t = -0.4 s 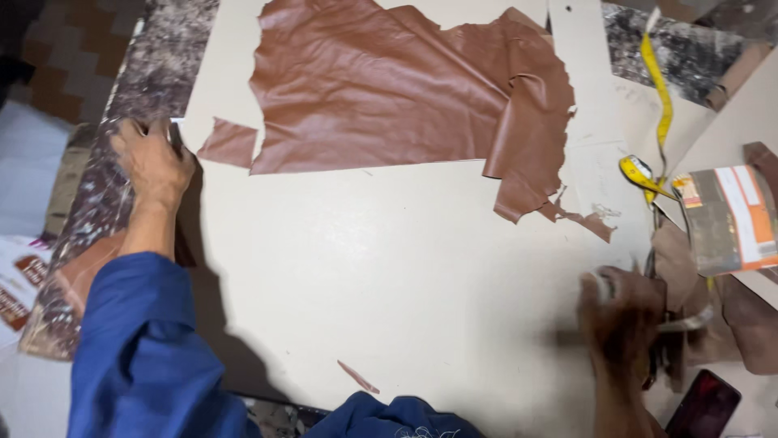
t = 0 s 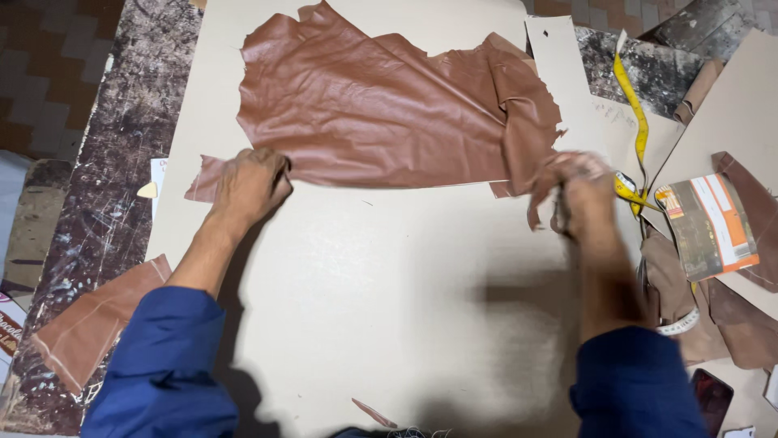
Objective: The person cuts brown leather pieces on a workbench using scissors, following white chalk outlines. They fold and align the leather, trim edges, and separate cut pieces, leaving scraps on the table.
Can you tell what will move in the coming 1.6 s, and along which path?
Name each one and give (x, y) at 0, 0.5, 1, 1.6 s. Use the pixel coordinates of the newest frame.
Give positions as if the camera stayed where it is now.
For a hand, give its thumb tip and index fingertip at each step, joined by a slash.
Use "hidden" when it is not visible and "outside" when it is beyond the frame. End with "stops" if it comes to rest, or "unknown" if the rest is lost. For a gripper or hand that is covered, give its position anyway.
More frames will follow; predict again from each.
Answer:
large brown leather hide: (395, 109) (421, 133) (417, 271) (403, 290)
left hand: (287, 172)/(286, 160) (151, 177)/(161, 177) (187, 380)/(189, 370) (325, 381)/(325, 339)
right hand: (556, 168)/(552, 162) outside outside (555, 369)/(556, 357)

